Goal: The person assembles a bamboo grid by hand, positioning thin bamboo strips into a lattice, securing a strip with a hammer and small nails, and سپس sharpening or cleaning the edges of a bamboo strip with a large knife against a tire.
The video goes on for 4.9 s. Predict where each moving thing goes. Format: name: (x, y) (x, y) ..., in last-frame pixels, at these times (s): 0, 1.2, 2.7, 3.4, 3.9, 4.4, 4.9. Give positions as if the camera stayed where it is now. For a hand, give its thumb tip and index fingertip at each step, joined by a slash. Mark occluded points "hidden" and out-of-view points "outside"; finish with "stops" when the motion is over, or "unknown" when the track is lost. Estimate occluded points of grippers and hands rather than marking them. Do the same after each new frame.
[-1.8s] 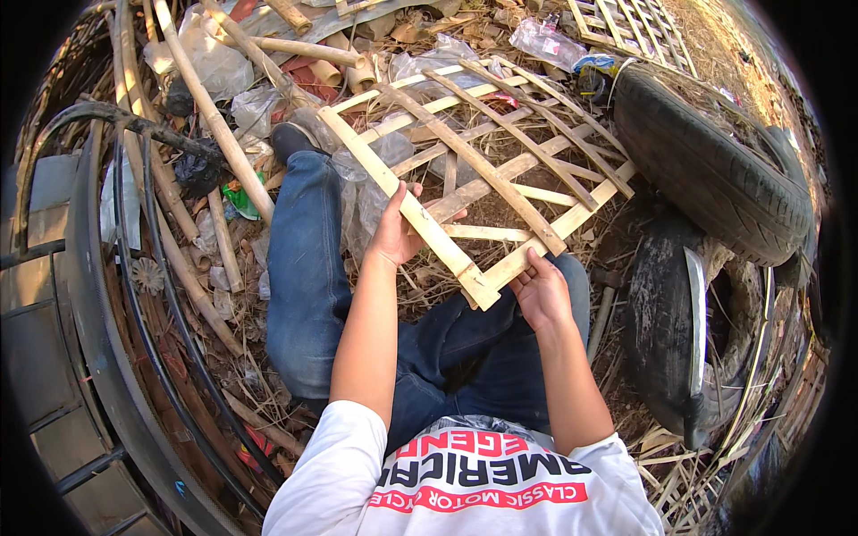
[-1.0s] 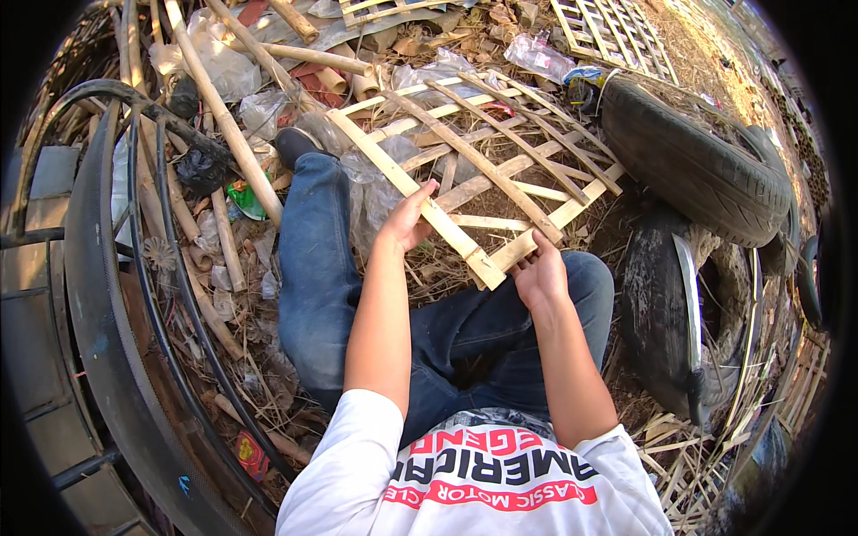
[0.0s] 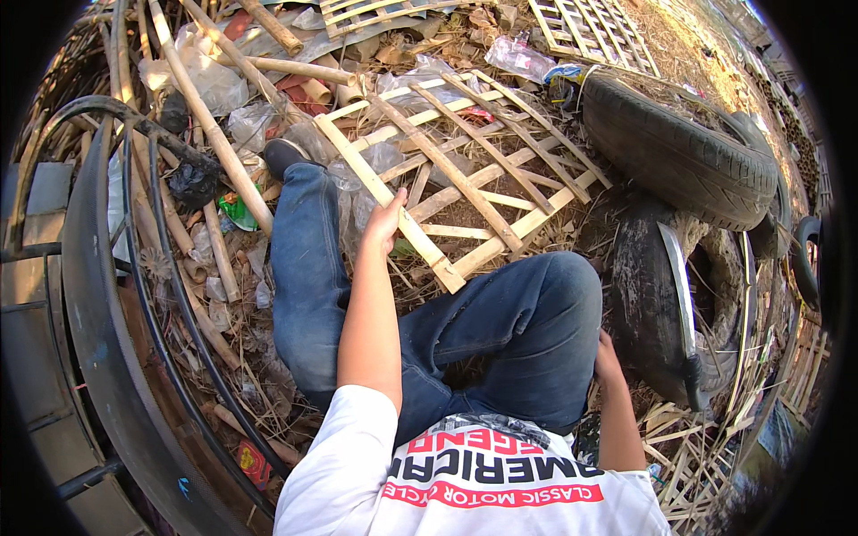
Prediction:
bamboo lattice panel: (459, 167) (459, 167) (460, 169) (437, 171) (436, 177) (433, 182) (427, 185)
left hand: (405, 189)/(406, 202) (396, 211)/(406, 219) (414, 240)/(431, 249) (366, 246)/(376, 258) (379, 259)/(392, 273) (388, 270)/(401, 282) (351, 274)/(344, 277)
right hand: (587, 330)/(580, 327) (592, 327)/(573, 326) (538, 297)/(566, 260) (484, 226)/(498, 191) (483, 225)/(491, 195) (487, 213)/(495, 188) (542, 273)/(557, 250)

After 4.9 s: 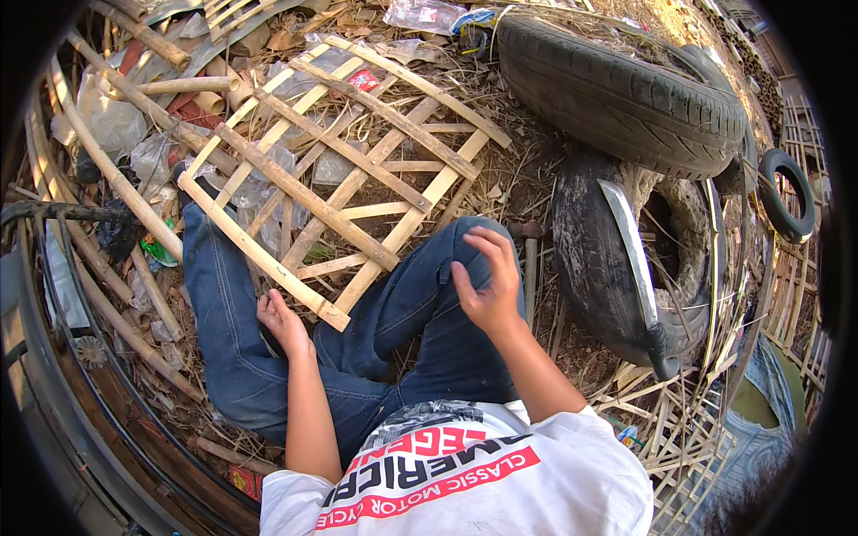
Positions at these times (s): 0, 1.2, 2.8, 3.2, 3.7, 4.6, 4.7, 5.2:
short thin bamboo strip: hidden (554, 340) (356, 184) (386, 167) (353, 226) (334, 183) stops
left hand: (272, 291)/(270, 292) (284, 285)/(257, 272) (361, 273)/(358, 261) (360, 283)/(352, 268) (367, 293)/(373, 290) (338, 234)/(348, 235) (339, 234)/(348, 234) (338, 240)/(329, 234)
right hand: (461, 262)/(472, 235) (554, 360)/(565, 351) (354, 195)/(351, 195) (385, 178)/(379, 179) (354, 255)/(351, 250) (334, 222)/(339, 230) (334, 220)/(339, 227) (330, 228)/(340, 208)

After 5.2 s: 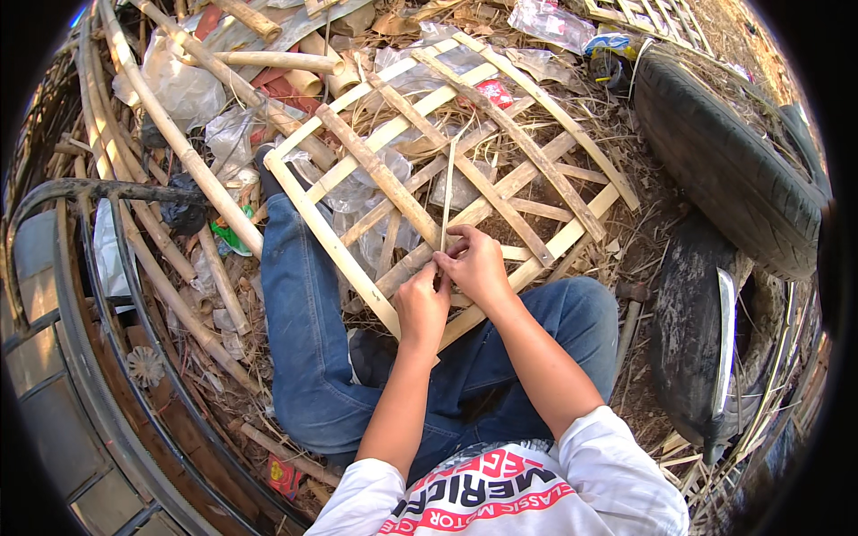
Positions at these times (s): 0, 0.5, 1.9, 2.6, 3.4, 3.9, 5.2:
short thin bamboo strip: (446, 204) (444, 202) (443, 201) (443, 196) (440, 207) (440, 205) (707, 380)
left hand: (446, 271)/(436, 262) (436, 263)/(441, 259) (443, 256)/(429, 265) (445, 247)/(428, 255) (443, 251)/(425, 255) (444, 254)/(433, 255) (660, 406)/(649, 389)
right hand: (440, 257)/(452, 234) (445, 253)/(449, 235) (488, 225)/(486, 220) (488, 225)/(484, 219) (485, 224)/(479, 219) (482, 226)/(475, 223) (689, 434)/(703, 430)

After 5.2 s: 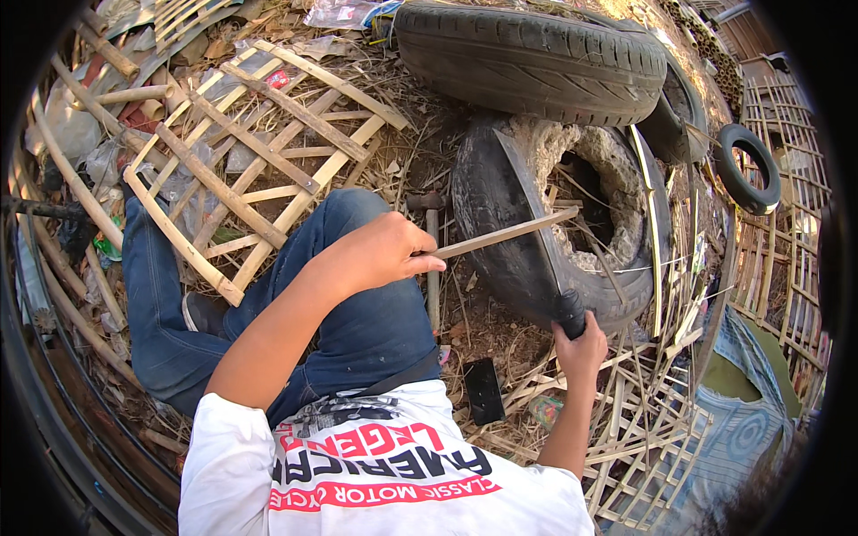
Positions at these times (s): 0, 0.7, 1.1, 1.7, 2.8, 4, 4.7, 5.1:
short thin bamboo strip: (503, 234) (559, 237) (550, 230) (556, 233) (557, 227) (555, 214) (568, 219) (556, 220)
large knife with black handle: (547, 241) (562, 246) (526, 231) (518, 225) (526, 222) (528, 215) (537, 221) (531, 223)
left hand: (444, 273)/(432, 263) (519, 247)/(505, 237) (492, 248)/(485, 233) (500, 240)/(490, 227) (508, 237)/(496, 226) (510, 239)/(498, 230) stops
right hand: (561, 330)/(579, 322) (528, 348)/(534, 350) (500, 330)/(504, 328) (499, 315)/(503, 316) (509, 309)/(518, 310) (524, 311)/(544, 314) stops

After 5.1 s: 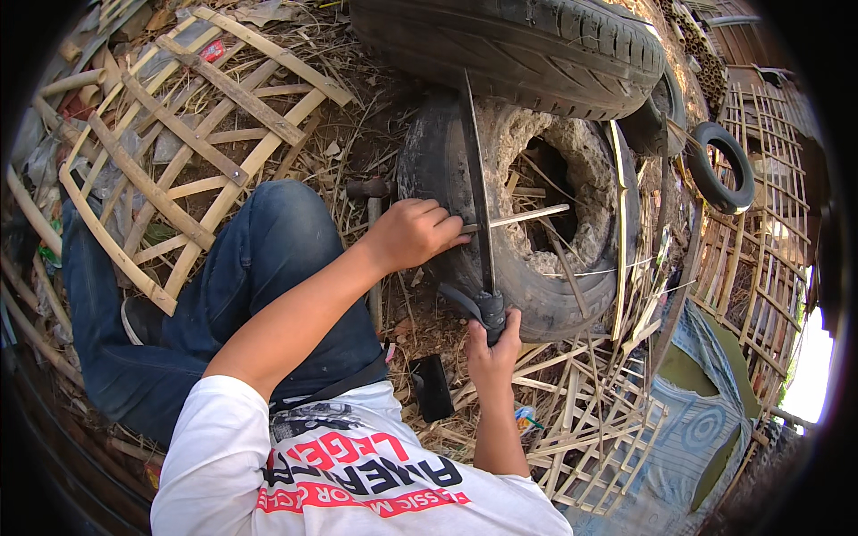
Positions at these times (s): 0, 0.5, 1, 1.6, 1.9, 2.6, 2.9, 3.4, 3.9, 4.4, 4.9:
short thin bamboo strip: (512, 220) (517, 218) (539, 220) (548, 222) (516, 217) (512, 235) (521, 230) (508, 223) (615, 241) (527, 232) (507, 222)
large knife with black handle: (483, 217) (480, 218) (503, 209) (516, 200) (483, 210) (500, 224) (505, 226) (484, 219) (623, 234) (512, 228) (484, 218)
left hand: (460, 242)/(444, 234) (456, 238)/(440, 231) (471, 242)/(452, 234) (468, 238)/(449, 231) (459, 236)/(440, 224) (223, 255)/(197, 250) (196, 266)/(179, 267) (183, 282)/(172, 286) (188, 279)/(177, 282) (185, 282)/(176, 287) (183, 288)/(174, 291)
right hand: (474, 323)/(493, 320) (467, 318)/(485, 315) (480, 331)/(493, 325) (478, 327)/(490, 322) (466, 310)/(477, 309) (475, 319)/(480, 319) (496, 327)/(498, 329) (461, 316)/(469, 319) (520, 370)/(522, 344) (490, 321)/(491, 324) (459, 319)/(466, 320)

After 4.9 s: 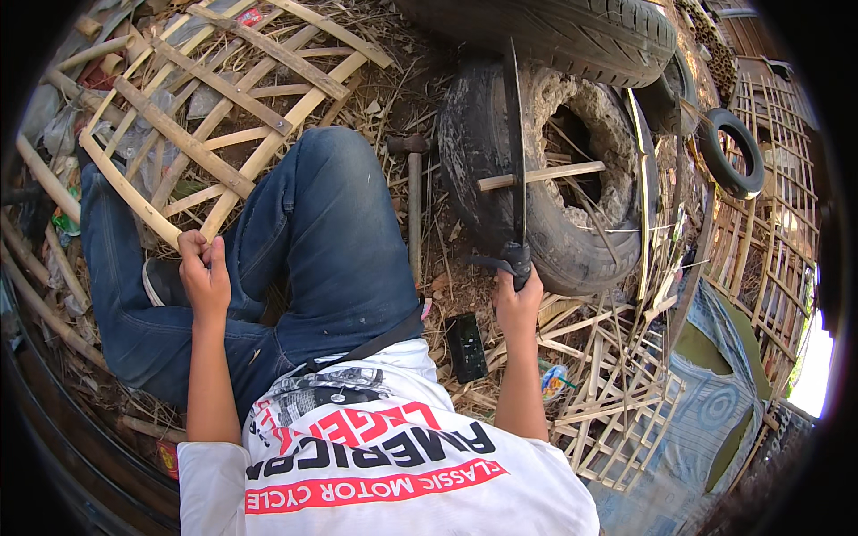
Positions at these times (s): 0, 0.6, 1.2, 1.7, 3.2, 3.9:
large knife with black handle: (519, 170) (525, 175) (522, 176) (523, 185) (532, 189) (526, 180)
left hand: (216, 239)/(206, 243) (216, 236)/(206, 241) (493, 188)/(488, 175) (496, 190)/(484, 182) (500, 185)/(490, 167) (501, 186)/(480, 173)
right hand: (499, 266)/(504, 270) (504, 267)/(508, 272) (516, 264)/(515, 275) (521, 274)/(519, 282) (555, 283)/(535, 280) (522, 297)/(516, 272)

